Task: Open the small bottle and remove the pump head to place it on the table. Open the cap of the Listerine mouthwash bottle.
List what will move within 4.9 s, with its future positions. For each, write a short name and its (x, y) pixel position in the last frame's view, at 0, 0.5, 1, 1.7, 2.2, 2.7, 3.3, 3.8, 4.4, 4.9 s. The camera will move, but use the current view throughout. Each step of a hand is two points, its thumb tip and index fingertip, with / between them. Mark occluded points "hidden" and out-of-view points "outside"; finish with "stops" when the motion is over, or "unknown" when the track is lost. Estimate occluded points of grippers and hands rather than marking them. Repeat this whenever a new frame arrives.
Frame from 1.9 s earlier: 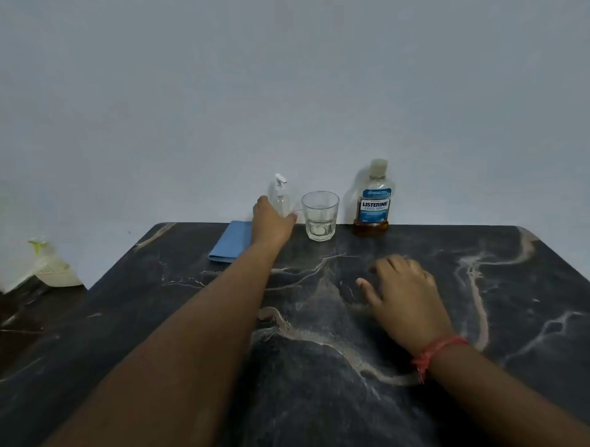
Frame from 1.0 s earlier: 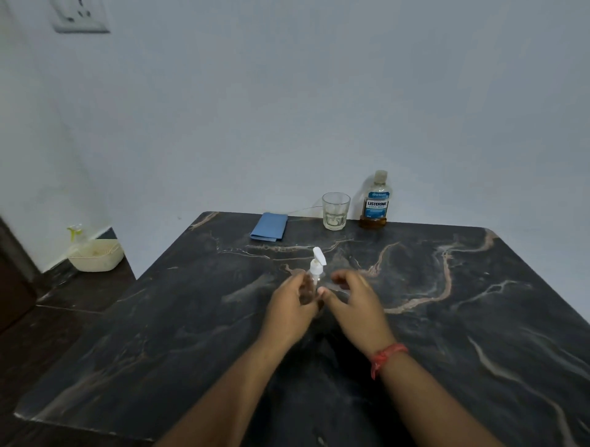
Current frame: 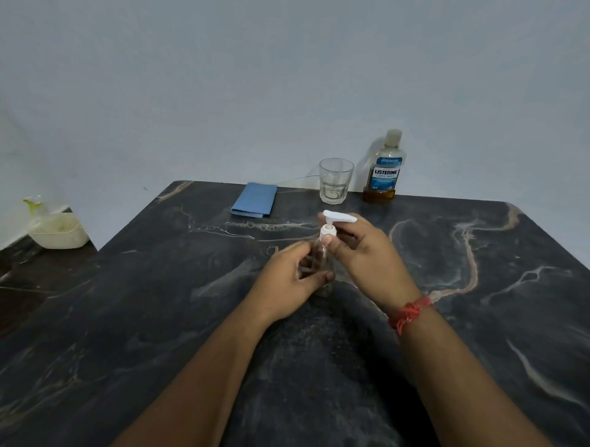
small clear plastic bottle: (322, 268) (323, 268) (323, 268) (324, 267) (324, 266) (275, 240) (232, 216) stops
white pump head with tube: (329, 228) (329, 227) (328, 228) (329, 229) (358, 202) (337, 227) (269, 229) (273, 231) (277, 235) (277, 235)
left hand: (332, 272)/(331, 248) (333, 272)/(329, 256) (334, 273)/(330, 253) (334, 273)/(332, 250) (333, 273)/(333, 252) (280, 246)/(273, 222) (230, 224)/(225, 204) (231, 227)/(222, 208) (244, 244)/(227, 226) (355, 258)/(337, 225)
right hand: (321, 239)/(317, 216) (324, 237)/(349, 199) (327, 237)/(343, 203) (324, 242)/(335, 213) (352, 209)/(354, 197) (333, 223)/(331, 233) (261, 224)/(278, 234) (261, 224)/(280, 231) (311, 239)/(332, 239) (380, 235)/(401, 228)

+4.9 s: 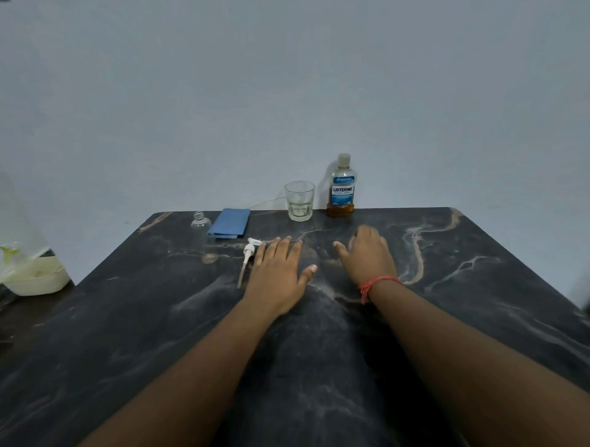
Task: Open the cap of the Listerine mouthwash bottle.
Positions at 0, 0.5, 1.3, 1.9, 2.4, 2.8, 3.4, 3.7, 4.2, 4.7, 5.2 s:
Listerine mouthwash bottle: (342, 191) (341, 190) (356, 234) (358, 274) (360, 275) (361, 276) (360, 276) (360, 276) (361, 275) (370, 272) (378, 269)
translucent white bottle cap: (344, 160) (343, 160) (360, 195) (358, 225) (363, 223) (363, 227) (364, 223) (364, 221) (394, 197) (429, 288) (428, 289)
left hand: (313, 262)/(298, 236) (322, 241)/(309, 222) (312, 264)/(298, 242) (343, 263)/(323, 233) (368, 254)/(354, 226) (365, 252)/(355, 233) (365, 251)/(349, 228) (366, 251)/(349, 229) (364, 251)/(347, 229) (371, 247)/(358, 226) (377, 256)/(354, 221)
right hand: (336, 242)/(355, 234) (328, 201)/(354, 191) (336, 241)/(370, 229) (355, 293)/(379, 273) (345, 222)/(357, 212) (361, 224)/(343, 217) (353, 223)/(355, 209) (352, 222)/(356, 201) (395, 191)/(387, 180) (434, 286)/(423, 284) (424, 297)/(429, 266)

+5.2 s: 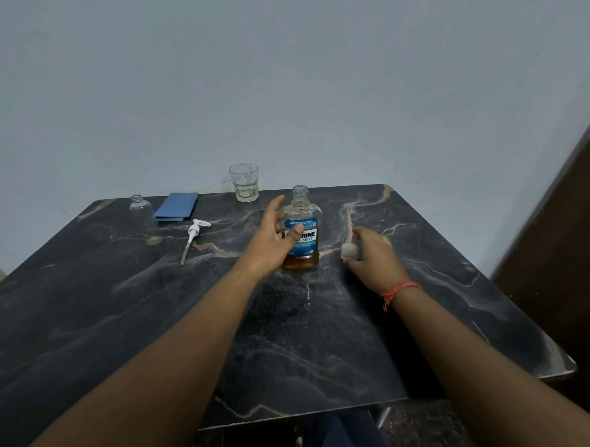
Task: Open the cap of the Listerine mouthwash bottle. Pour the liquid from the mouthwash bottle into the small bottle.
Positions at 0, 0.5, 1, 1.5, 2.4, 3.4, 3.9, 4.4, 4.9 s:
small clear plastic bottle: (146, 220) (146, 220) (146, 220) (144, 236) (229, 247) stops
Listerine mouthwash bottle: (301, 235) (296, 236) (296, 236) (296, 236) (297, 236) (285, 235) (286, 230) (287, 223) (285, 219)
left hand: (301, 224)/(283, 195) (179, 243)/(168, 230) (160, 224)/(127, 211) (155, 245)/(142, 233) (239, 257)/(229, 237) (235, 259)/(225, 232) stops
right hand: (347, 259)/(352, 232) (294, 263)/(300, 251) (222, 274)/(229, 248) (235, 270)/(240, 249) (293, 246)/(298, 225) (291, 247)/(281, 211) (294, 240)/(283, 206) (297, 229)/(280, 195) (297, 222)/(277, 189)

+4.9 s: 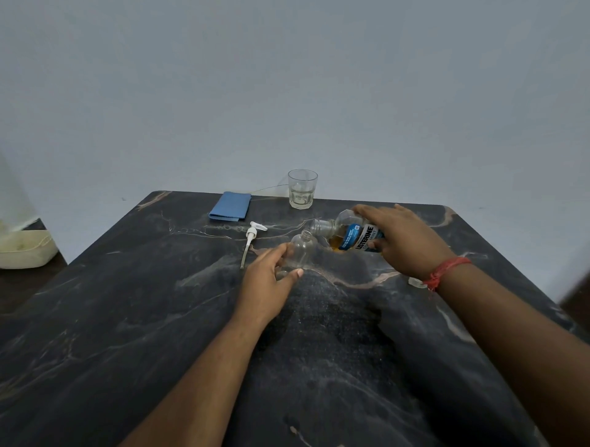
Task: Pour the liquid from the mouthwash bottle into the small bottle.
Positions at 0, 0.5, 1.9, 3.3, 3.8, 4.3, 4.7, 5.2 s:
Listerine mouthwash bottle: (359, 235) (358, 233) (356, 229) (355, 226) (355, 232) (357, 248) (359, 252) (358, 253)
right hand: (372, 240)/(355, 203) (372, 236)/(353, 199) (372, 232)/(351, 198) (372, 226)/(348, 193) (368, 236)/(350, 198) (354, 255)/(359, 234) (354, 262)/(358, 239) (359, 271)/(368, 240)

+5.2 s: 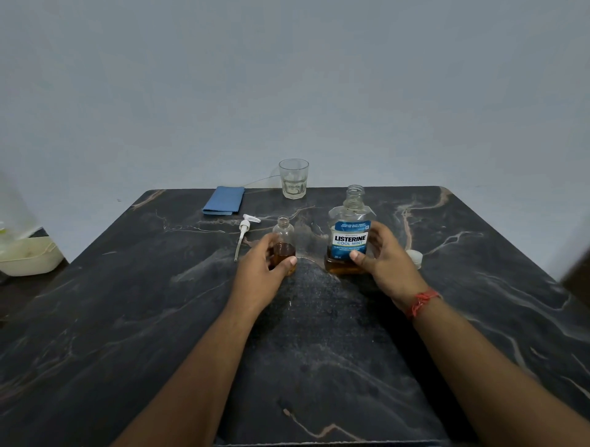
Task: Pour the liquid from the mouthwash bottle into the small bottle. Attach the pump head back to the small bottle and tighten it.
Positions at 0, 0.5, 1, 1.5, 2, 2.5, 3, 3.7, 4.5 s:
small clear plastic bottle: (284, 246) (278, 249) (190, 262) stops
white pump head with tube: (243, 228) (243, 228) (243, 228) (242, 226) (238, 200) (192, 164) (172, 211) (177, 228) (174, 229)
left hand: (292, 260)/(278, 231) (285, 263)/(272, 236) (200, 277)/(190, 250) (198, 271)/(177, 241) (195, 270)/(186, 245) (196, 271)/(186, 247) stops
right hand: (351, 256)/(358, 225) (347, 272)/(360, 250) (256, 260)/(268, 249) (232, 220)/(248, 227) (235, 197)/(243, 193) (188, 162)/(198, 157) (169, 218)/(172, 209) (163, 238)/(178, 225) (160, 239)/(180, 227)

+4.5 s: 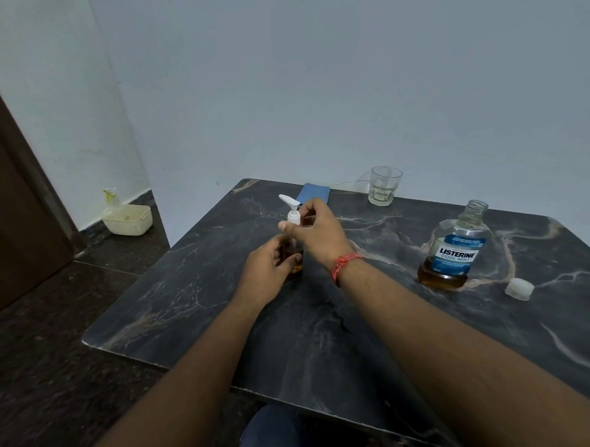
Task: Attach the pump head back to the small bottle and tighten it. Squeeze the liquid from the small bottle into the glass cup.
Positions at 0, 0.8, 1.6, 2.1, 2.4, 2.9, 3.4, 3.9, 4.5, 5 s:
small clear plastic bottle: (294, 247) (294, 247) (296, 246) (314, 243) stops
white pump head with tube: (293, 215) (295, 215) (297, 214) (317, 211) (317, 211) (317, 211) (317, 211) (317, 211) (319, 211) (319, 215)
clear glass cup: (383, 185) (383, 185) (383, 185) (383, 185) (383, 185) (380, 183) (379, 188) (377, 236) (384, 253) (385, 253)
left hand: (299, 257)/(295, 236) (299, 257)/(294, 235) (302, 255)/(299, 237) (323, 255)/(318, 230) (299, 247)/(284, 220) (293, 231)/(279, 207) (294, 232)/(278, 205) (291, 242)/(277, 216) (323, 240)/(313, 200) (327, 240)/(317, 194)
right hand: (281, 222)/(297, 215) (281, 218)/(297, 220) (287, 219)/(298, 218) (309, 220)/(318, 212) (349, 223)/(365, 208) (368, 189)/(401, 191) (363, 189)/(392, 188) (357, 244)/(387, 235) (365, 269)/(398, 245) (366, 270)/(397, 239)

